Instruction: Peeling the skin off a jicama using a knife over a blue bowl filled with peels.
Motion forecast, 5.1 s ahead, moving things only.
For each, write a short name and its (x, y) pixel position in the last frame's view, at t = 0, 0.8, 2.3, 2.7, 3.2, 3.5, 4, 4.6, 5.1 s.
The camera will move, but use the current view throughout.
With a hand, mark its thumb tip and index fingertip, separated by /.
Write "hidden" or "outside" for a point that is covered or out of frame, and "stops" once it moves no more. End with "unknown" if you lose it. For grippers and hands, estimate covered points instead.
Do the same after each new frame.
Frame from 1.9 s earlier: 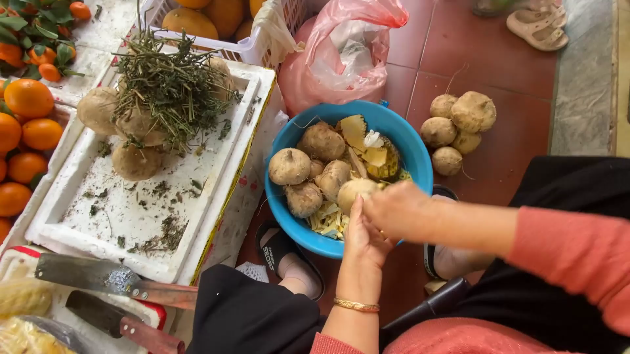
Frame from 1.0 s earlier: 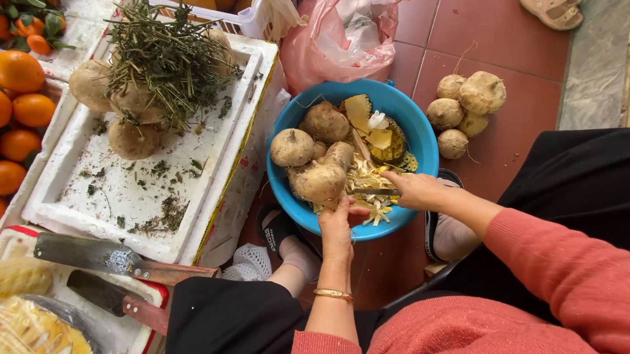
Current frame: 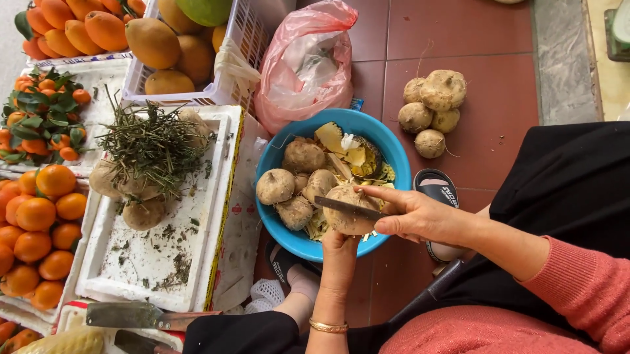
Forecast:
round jicama: (350, 209) (346, 213) (331, 212) (341, 193) (352, 183) (342, 203) (348, 206) (320, 205) (341, 207)
narrow knife with a wooden handle: (380, 215) (380, 225) (354, 205) (379, 195) (380, 193) (374, 215) (379, 207) (396, 200) (379, 205)
left hand: (358, 227)/(364, 224) (358, 235)/(347, 207) (355, 225)/(316, 197) (339, 232)/(277, 194) (367, 204)/(343, 202) (355, 201)/(335, 207) (358, 208)/(336, 210) (321, 214)/(311, 202) (349, 208)/(334, 198)
right hand: (375, 227)/(356, 187) (370, 238)/(348, 194) (352, 213)/(340, 195) (370, 193)/(358, 175) (370, 185)/(368, 174) (359, 202)/(357, 195) (372, 194)/(368, 194) (375, 177)/(381, 181) (372, 217)/(354, 180)

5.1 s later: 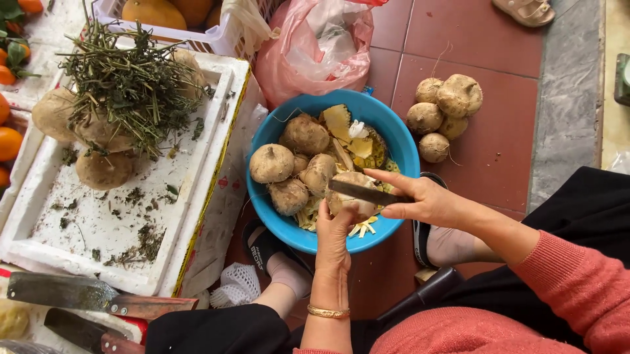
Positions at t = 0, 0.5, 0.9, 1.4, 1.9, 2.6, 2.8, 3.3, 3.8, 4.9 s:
round jicama: (351, 197) (350, 198) (354, 200) (355, 204) (337, 190) (338, 191) (342, 191) (328, 189) (330, 186) (319, 191)
narrow knife with a wooden handle: (394, 201) (388, 204) (380, 194) (399, 179) (400, 202) (381, 196) (389, 189) (395, 186) (365, 203) (396, 183)
left hand: (364, 199)/(342, 186) (365, 205)/(348, 189) (368, 204)/(346, 188) (360, 217)/(343, 186) (342, 199)/(326, 188) (347, 199)/(322, 183) (348, 198)/(329, 179) (332, 197)/(320, 185) (340, 191)/(316, 186) (315, 207)/(324, 183)
right hand: (384, 212)/(369, 170) (373, 213)/(360, 175) (370, 202)/(362, 186) (388, 161)/(382, 162) (381, 187)/(373, 158) (372, 181)/(362, 173) (382, 171)/(374, 168) (387, 170)/(383, 150) (352, 214)/(348, 171) (388, 165)/(379, 165)

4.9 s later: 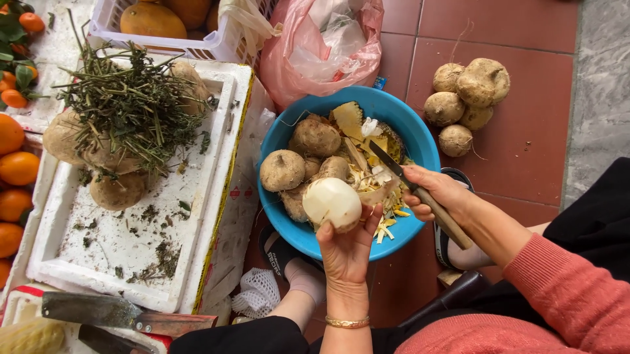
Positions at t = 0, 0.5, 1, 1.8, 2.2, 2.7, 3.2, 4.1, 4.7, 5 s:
round jicama: (332, 204) (335, 198) (334, 202) (360, 205) (367, 209) (363, 214) (357, 203) (368, 209) (380, 218) (382, 223)
narrow knife with a wooden handle: (414, 188) (378, 216) (419, 195) (402, 206) (422, 208) (420, 197) (399, 208) (448, 203) (410, 215) (410, 211)
left hand: (328, 222)/(336, 194) (342, 203)/(334, 194) (338, 212)/(330, 192) (373, 218)/(349, 188) (375, 228)/(351, 191) (366, 236)/(352, 194) (367, 220)/(350, 190) (371, 221)/(354, 189) (390, 234)/(369, 196) (388, 233)/(384, 206)
right hand: (405, 169)/(395, 168) (358, 227)/(350, 180) (402, 175)/(384, 166) (390, 221)/(372, 178) (401, 200)/(383, 189) (406, 182)/(390, 170) (389, 226)/(375, 182) (415, 192)/(394, 163) (412, 237)/(375, 190) (409, 229)/(382, 195)

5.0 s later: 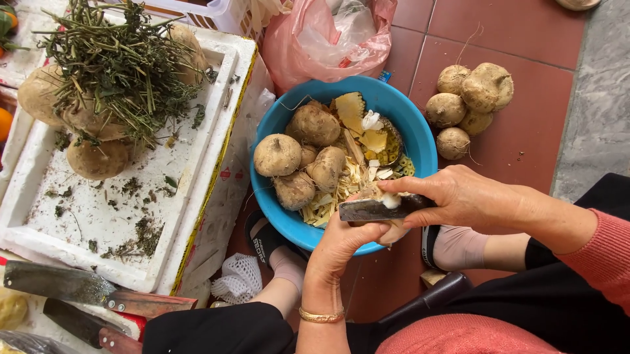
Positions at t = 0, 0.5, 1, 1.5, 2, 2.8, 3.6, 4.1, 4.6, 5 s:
round jicama: (379, 215) (379, 213) (383, 217) (379, 213) (372, 212) (371, 212) (373, 218) (376, 229) (365, 221) (367, 227)
narrow knife with a wooden handle: (408, 206) (422, 201) (415, 184) (451, 204) (410, 205) (414, 223) (414, 229) (440, 218) (420, 244) (429, 235)
left hand: (385, 226)/(382, 199) (388, 233)/(372, 190) (385, 242)/(371, 191) (381, 232)/(370, 190) (378, 230)/(366, 194) (382, 237)/(368, 194) (377, 242)/(365, 193) (375, 255)/(367, 200) (366, 245)/(357, 191) (368, 250)/(362, 197)
right hand: (406, 224)/(381, 188) (407, 199)/(389, 188) (406, 173)/(395, 168) (426, 187)/(399, 157) (405, 211)/(386, 185) (406, 237)/(388, 189) (411, 243)/(390, 200) (434, 197)/(417, 200) (414, 260)/(388, 205) (424, 232)/(400, 213)

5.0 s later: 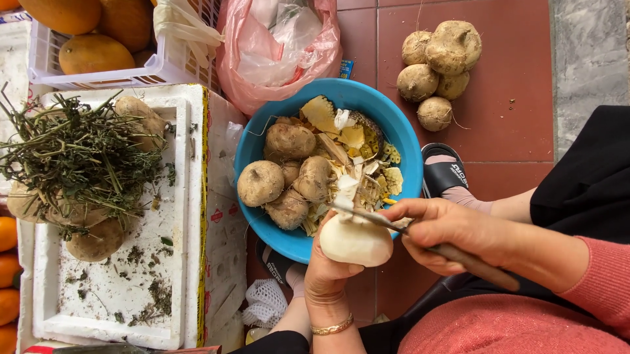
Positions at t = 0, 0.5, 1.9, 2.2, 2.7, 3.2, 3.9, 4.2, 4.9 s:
round jicama: (355, 240) (359, 240) (357, 246) (362, 249) (358, 251) (356, 172) (351, 192) (337, 195) (323, 202)
narrow knife with a wooden handle: (415, 236) (407, 243) (414, 243) (408, 245) (414, 241) (409, 178) (399, 193) (403, 161) (381, 222)
left hand: (360, 266)/(344, 209) (365, 264)/(353, 216) (355, 250)/(362, 212) (365, 273)/(367, 217) (354, 263)/(325, 185) (335, 215)/(327, 206) (346, 198)/(325, 173) (322, 199)/(322, 181) (307, 203)/(323, 188)
right hand: (409, 235)/(383, 219) (402, 262)/(366, 218) (414, 256)/(368, 221) (402, 263)/(362, 225) (406, 243)/(394, 248) (407, 175)/(384, 170) (393, 182)/(368, 172) (395, 151)/(370, 137) (357, 236)/(335, 190)

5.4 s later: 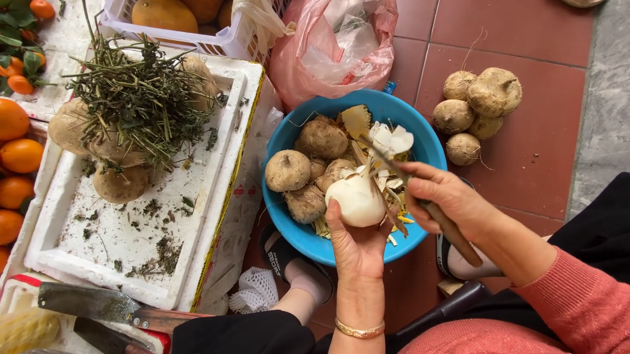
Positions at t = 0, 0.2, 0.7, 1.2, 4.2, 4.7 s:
round jicama: (356, 201) (351, 199) (353, 203) (351, 202) hidden (350, 189)
narrow knife with a wooden handle: (418, 194) (412, 222) (403, 222) (400, 223) hidden (512, 228)
right hand: (407, 187)/(389, 164) (403, 230)/(387, 173) (383, 233)/(366, 194) (386, 232)/(367, 190) unknown

